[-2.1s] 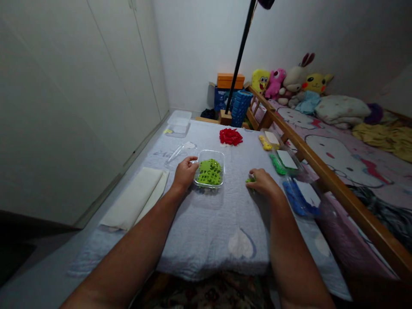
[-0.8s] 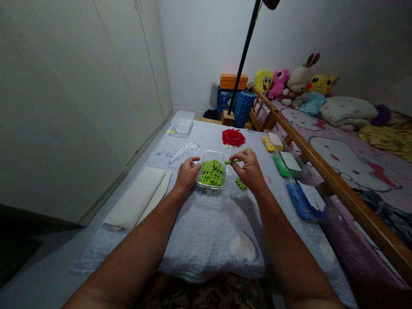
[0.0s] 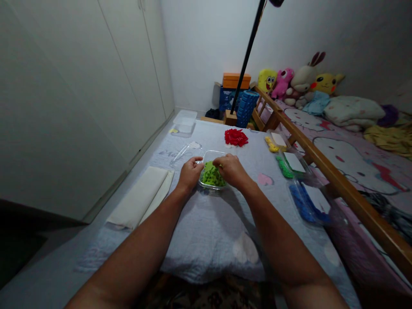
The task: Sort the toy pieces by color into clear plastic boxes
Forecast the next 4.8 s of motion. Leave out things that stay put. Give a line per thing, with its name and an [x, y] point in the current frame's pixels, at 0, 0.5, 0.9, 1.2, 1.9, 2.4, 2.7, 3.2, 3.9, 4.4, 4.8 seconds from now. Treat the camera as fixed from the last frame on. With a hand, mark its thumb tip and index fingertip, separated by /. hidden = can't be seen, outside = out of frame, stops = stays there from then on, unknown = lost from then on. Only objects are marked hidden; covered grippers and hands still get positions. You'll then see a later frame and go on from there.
clear plastic lid: [187, 154] [187, 154] [187, 154] [187, 154] [187, 154] [187, 154] [187, 154] [188, 154] [194, 139] [192, 132] [221, 140]
lime green toy piece: [244, 183] [244, 183] [246, 181] [237, 167] [221, 171] hidden hidden hidden hidden hidden hidden
left hand: [204, 165]/[204, 160] [204, 165]/[204, 160] [205, 164]/[204, 160] [204, 164]/[204, 160] [204, 163]/[204, 160] [192, 162]/[192, 158] [192, 168]/[190, 165] [193, 169]/[192, 170] [192, 157]/[193, 159] [176, 145]/[177, 150] [195, 153]/[197, 156]
right hand: [219, 167]/[212, 167] [245, 187]/[245, 174] [244, 186]/[243, 177] [234, 174]/[232, 163] [221, 178]/[217, 167] [238, 169]/[237, 165] [237, 172]/[236, 171] [236, 174]/[234, 173] [236, 175]/[234, 174] [237, 173]/[235, 172] [229, 171]/[234, 158]

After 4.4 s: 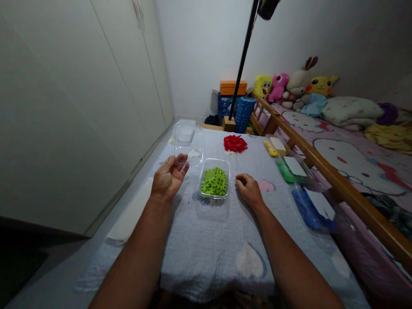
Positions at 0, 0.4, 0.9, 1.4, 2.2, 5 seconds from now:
clear plastic lid: [189, 146] [217, 154] [218, 160] [217, 172] stops
left hand: [175, 156]/[176, 161] [194, 163]/[196, 166] [205, 171]/[201, 177] [202, 175]/[199, 182] [200, 179]/[201, 177] [207, 176]/[205, 173]
right hand: [237, 181]/[235, 180] [229, 179]/[233, 166] [230, 182]/[232, 168] [229, 185]/[230, 172] [228, 191]/[228, 176] [230, 181]/[229, 174]

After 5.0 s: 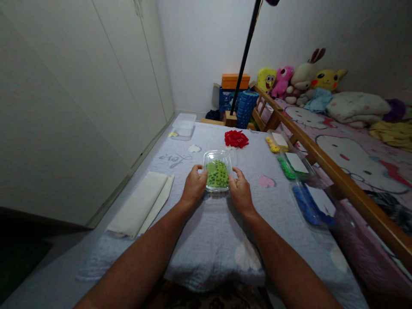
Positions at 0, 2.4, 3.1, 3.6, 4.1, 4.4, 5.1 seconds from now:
clear plastic box of lime green pieces: [218, 173] [222, 170] [223, 169] [222, 170] [235, 166] [260, 165] [264, 159]
clear plastic lid: [218, 168] [222, 165] [223, 165] [222, 166] [235, 162] [261, 161] [266, 154]
left hand: [207, 171]/[205, 168] [218, 174]/[211, 167] [212, 170]/[212, 171] [214, 169]/[208, 176] [214, 168]/[214, 173] [217, 172]/[215, 174] [217, 176]/[215, 175]
right hand: [230, 176]/[230, 169] [233, 175]/[234, 168] [236, 172]/[235, 169] [236, 169]/[233, 169] [249, 165]/[246, 165] [275, 162]/[272, 163] [258, 166]/[256, 161]

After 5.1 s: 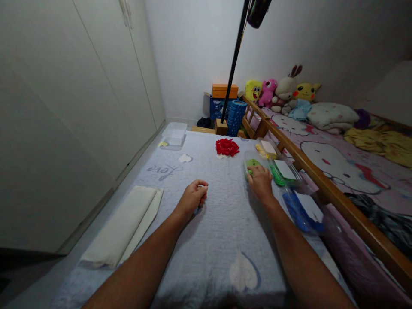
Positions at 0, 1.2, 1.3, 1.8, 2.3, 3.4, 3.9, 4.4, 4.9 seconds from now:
bunch of red toy pieces: [227, 148] [227, 148] [227, 148] [224, 146] [222, 146] [221, 160] [216, 165] stops
left hand: [208, 188]/[207, 186] [211, 176]/[212, 175] [206, 175]/[208, 174] [196, 171]/[199, 168] [197, 171]/[200, 170] [197, 168]/[198, 167] [197, 169]/[198, 167] stops
right hand: [249, 174]/[247, 169] [257, 175]/[254, 171] [256, 175]/[254, 170] [220, 154]/[230, 145] [217, 145]/[224, 140] [212, 178]/[210, 171] [222, 148]/[226, 141] [219, 147]/[222, 142] [226, 146]/[225, 149]

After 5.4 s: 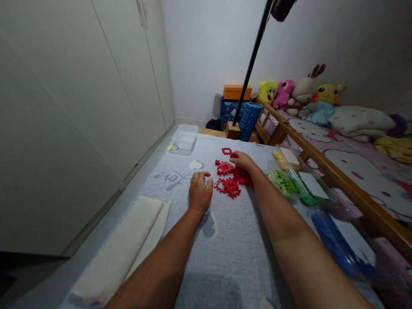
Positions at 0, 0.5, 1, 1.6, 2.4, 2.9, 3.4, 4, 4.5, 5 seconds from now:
bunch of red toy pieces: [230, 177] [231, 179] [229, 182] [236, 187] [235, 200] [239, 206] [245, 215] [248, 216] [254, 206] [256, 210]
left hand: [209, 179]/[211, 177] [210, 178]/[211, 177] [209, 179]/[211, 176] [215, 179]/[214, 172] [224, 177]/[220, 171] [237, 184]/[233, 182] [242, 188]/[242, 185] [243, 207]/[241, 192] [227, 196]/[233, 187] [208, 183]/[211, 175]
right hand: [230, 160]/[229, 157] [225, 158]/[228, 160] [219, 167]/[218, 166] [238, 161]/[242, 157] [241, 189]/[236, 190] [247, 204]/[250, 190] [252, 202]/[248, 196] [252, 204]/[247, 197] [229, 218]/[222, 213] [216, 232]/[206, 226]

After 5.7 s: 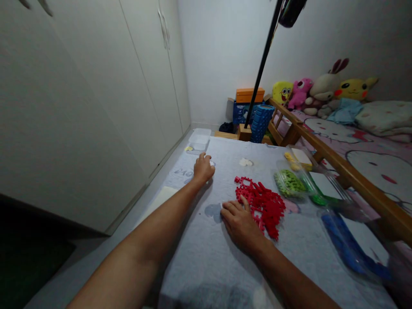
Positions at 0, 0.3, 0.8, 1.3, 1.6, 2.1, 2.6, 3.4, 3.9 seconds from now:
empty clear lidded box: [199, 141] [199, 141] [199, 140] [202, 156] [207, 169] [211, 180] [212, 179] [215, 185] [219, 191]
left hand: [210, 167]/[211, 159] [206, 159]/[206, 150] [202, 155]/[205, 147] [205, 166]/[209, 158] [210, 183]/[213, 172] [214, 205]/[219, 197] [205, 180]/[199, 170] [203, 190]/[202, 178] [209, 189]/[209, 183]
right hand: [225, 217]/[219, 215] [224, 217]/[219, 216] [224, 217]/[219, 216] [224, 217]/[219, 215] [224, 217]/[219, 214] [224, 217]/[219, 214] [224, 217]/[219, 214] [228, 199]/[229, 189] [232, 194]/[233, 187]

